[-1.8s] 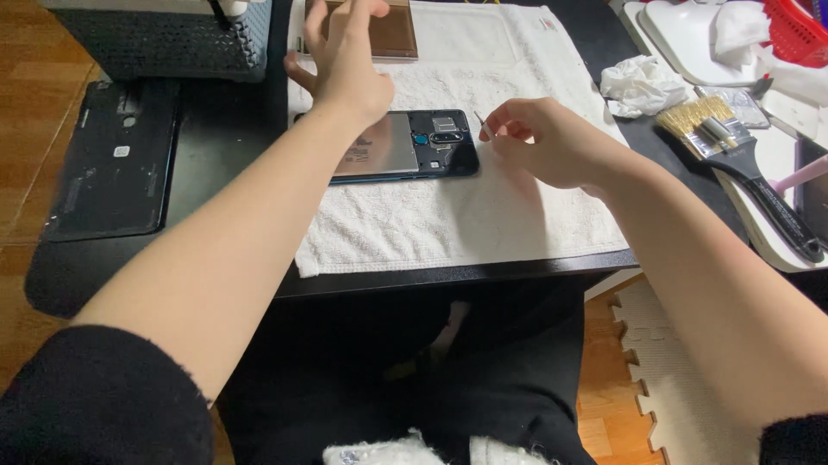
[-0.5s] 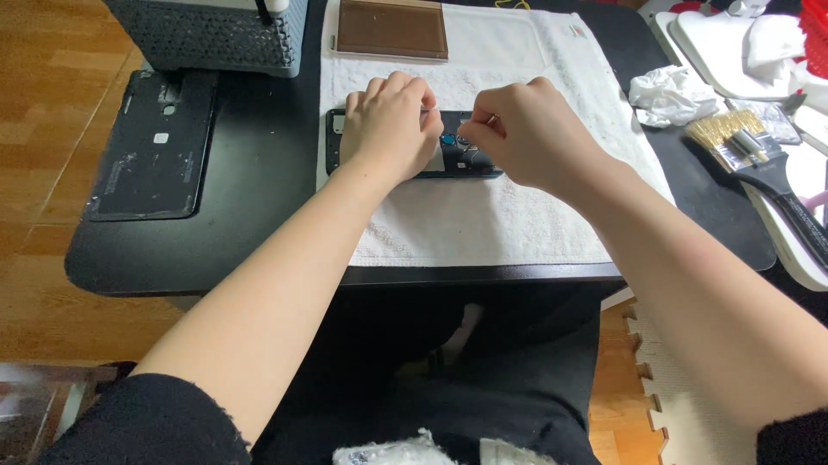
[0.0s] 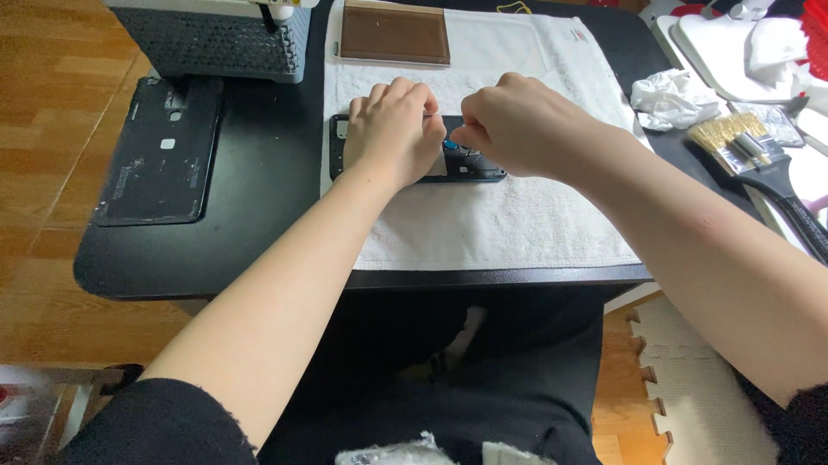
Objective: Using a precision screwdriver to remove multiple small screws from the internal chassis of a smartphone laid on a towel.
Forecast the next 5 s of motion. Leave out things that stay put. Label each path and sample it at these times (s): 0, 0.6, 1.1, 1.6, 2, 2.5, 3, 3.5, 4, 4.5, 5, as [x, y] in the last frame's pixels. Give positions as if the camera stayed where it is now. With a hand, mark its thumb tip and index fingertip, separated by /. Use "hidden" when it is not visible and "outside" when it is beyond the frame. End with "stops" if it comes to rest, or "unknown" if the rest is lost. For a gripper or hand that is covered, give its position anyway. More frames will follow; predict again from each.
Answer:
small silver precision screwdriver: hidden hidden hidden hidden hidden hidden hidden hidden hidden [474, 136] [537, 132]
left hand: [432, 118]/[432, 119] [431, 122]/[435, 116] [455, 157]/[463, 127] [456, 161]/[465, 159] [457, 159]/[470, 162] [457, 156]/[461, 141] [459, 155]/[460, 143] [457, 153]/[461, 144] [458, 155]/[462, 140] [459, 154]/[464, 136] [455, 158]/[460, 119]
right hand: [458, 131]/[500, 150] [474, 138]/[458, 137] [477, 134]/[455, 110] [476, 129]/[461, 114] [470, 125]/[461, 123] [481, 132]/[460, 124] [487, 144]/[463, 130] [478, 135]/[466, 117] [478, 139]/[470, 126] [481, 140]/[475, 131] [552, 172]/[536, 139]

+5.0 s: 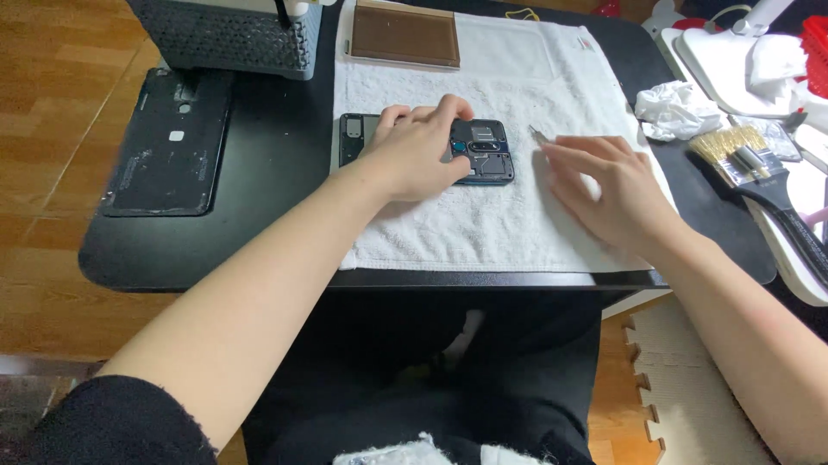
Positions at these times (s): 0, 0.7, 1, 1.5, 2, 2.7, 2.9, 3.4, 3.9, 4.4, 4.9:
small metal cylinder magnet: [752, 161] [753, 160] [795, 127] [472, 140] [471, 147] [477, 133] [476, 136] [808, 89] [755, 167] [766, 170] [766, 170]
left hand: [460, 162]/[466, 123] [460, 161]/[464, 124] [464, 164]/[466, 125] [469, 167]/[471, 110] [483, 171]/[469, 106] [478, 152]/[469, 147] [474, 152]/[469, 147] [453, 110]/[453, 119] [429, 57]/[432, 60] [435, 56]/[440, 66] [415, 61]/[430, 60]
right hand: [555, 180]/[540, 146] [743, 165]/[764, 159] [811, 125]/[784, 144] [483, 141]/[483, 131] [481, 149]/[476, 145] [493, 139]/[486, 133] [485, 147]/[482, 134] [800, 91]/[804, 81] [750, 166]/[756, 165] [595, 141]/[586, 135] [560, 150]/[542, 145]

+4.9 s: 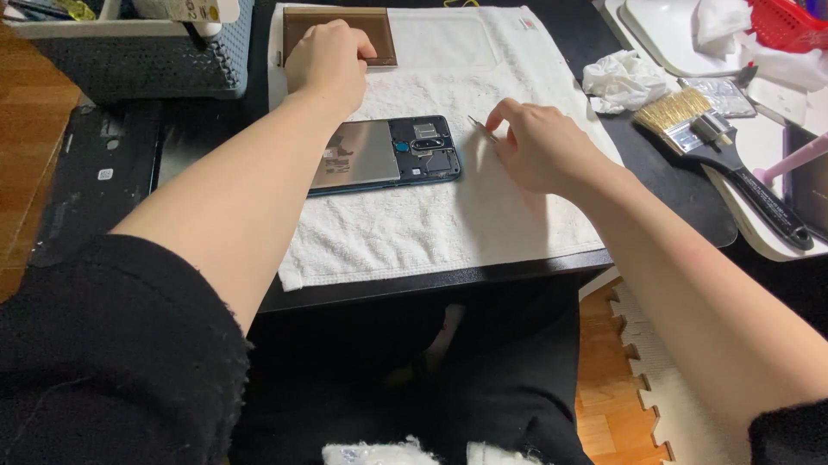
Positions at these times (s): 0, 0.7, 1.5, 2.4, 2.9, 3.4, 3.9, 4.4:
small silver precision screwdriver: [485, 130] [466, 114] [459, 127] [456, 134] [460, 136] [472, 135] [440, 158] [440, 157]
left hand: [356, 62]/[371, 58] [361, 66]/[351, 55] [387, 125]/[391, 126] stops
right hand: [506, 136]/[490, 132] [464, 116]/[461, 114] [457, 109]/[463, 129] [446, 116]/[507, 147] [453, 122]/[469, 144] [476, 120]/[484, 135] [436, 147]/[447, 156] [426, 149]/[447, 152]

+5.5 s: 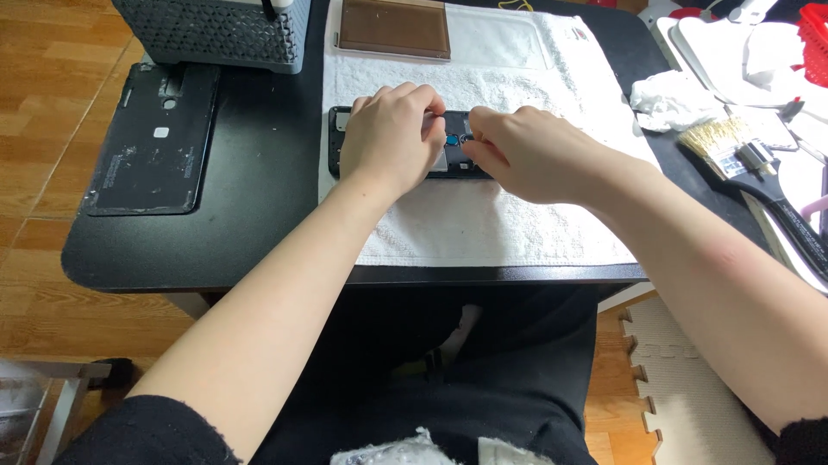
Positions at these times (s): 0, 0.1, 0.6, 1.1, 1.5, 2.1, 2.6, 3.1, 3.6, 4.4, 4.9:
small silver precision screwdriver: [476, 139] [476, 140] [485, 140] [493, 141] [477, 151] [473, 149] [472, 145] [476, 159] [481, 148] [480, 147] [497, 153]
left hand: [436, 119]/[439, 121] [438, 120]/[439, 122] [438, 120]/[440, 120] [437, 120]/[439, 122] [436, 121]/[440, 121] [437, 122]/[438, 123] [436, 122]/[440, 122] [437, 121]/[440, 121] [442, 155]/[451, 126] [463, 173]/[476, 160] [465, 174]/[476, 158]
right hand: [464, 148]/[496, 161] [467, 148]/[495, 158] [468, 152]/[499, 156] [463, 145]/[492, 152] [484, 154]/[471, 154] [475, 143]/[468, 147] [474, 141]/[464, 136] [474, 139]/[489, 165] [488, 147]/[468, 147] [495, 149]/[481, 144] [501, 163]/[483, 141]

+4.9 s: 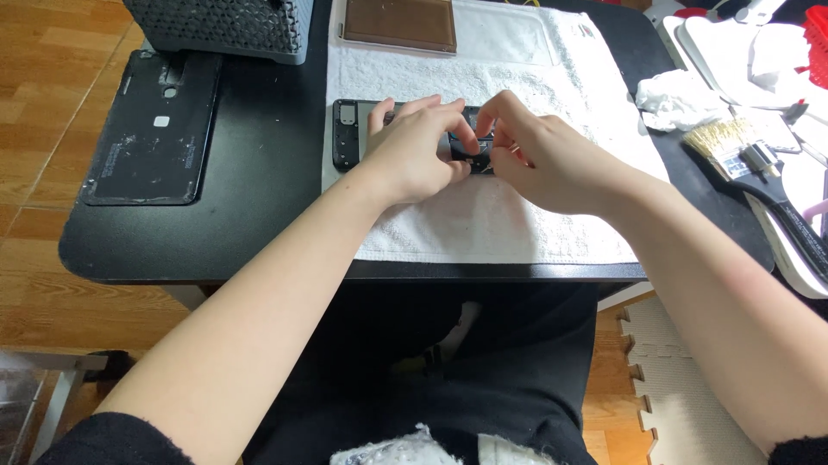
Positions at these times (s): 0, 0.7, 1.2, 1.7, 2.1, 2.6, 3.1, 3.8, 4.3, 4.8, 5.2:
small silver precision screwdriver: [501, 150] [524, 159] [523, 159] [498, 145] [494, 147] [496, 142] [495, 140] [486, 149] stops
right hand: [505, 161]/[487, 138] [518, 164]/[506, 135] [514, 161]/[509, 132] [502, 130]/[490, 134] [492, 137]/[484, 142] [486, 139]/[489, 145] [485, 147]/[508, 158] [497, 149]/[504, 161] [493, 147]/[488, 141] [503, 157]/[493, 140] [504, 164]/[490, 146]

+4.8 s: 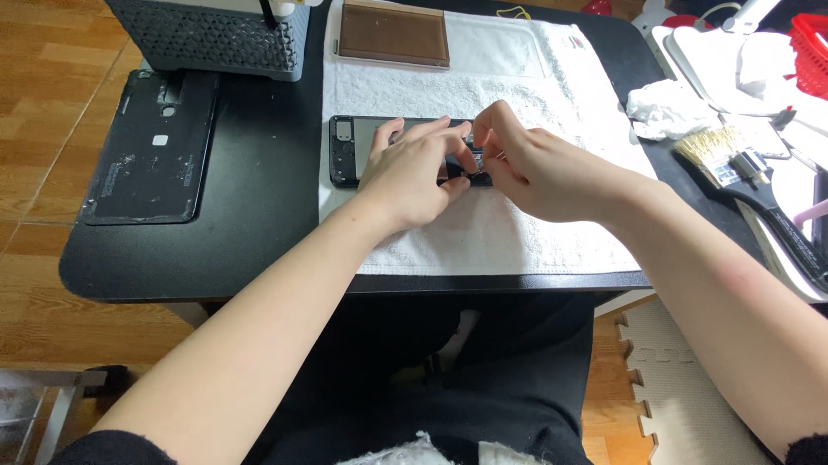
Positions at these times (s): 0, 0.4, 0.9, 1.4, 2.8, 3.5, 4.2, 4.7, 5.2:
small silver precision screwdriver: [484, 155] [480, 157] [481, 154] [478, 159] [476, 153] [476, 145] [473, 151] [526, 143] hidden
left hand: [466, 186]/[470, 175] [467, 186]/[474, 178] [465, 187]/[473, 177] [466, 187]/[472, 176] [465, 176]/[465, 162] [463, 179]/[466, 177] [463, 178]/[469, 184] [456, 186]/[440, 109] [451, 158]/[446, 112]
right hand: [498, 170]/[488, 153] [499, 176]/[485, 160] [487, 167]/[478, 155] [490, 173]/[477, 156] [486, 154]/[474, 146] [477, 151]/[472, 142] [475, 154]/[470, 146] [541, 140]/[531, 143] [542, 150]/[526, 152]

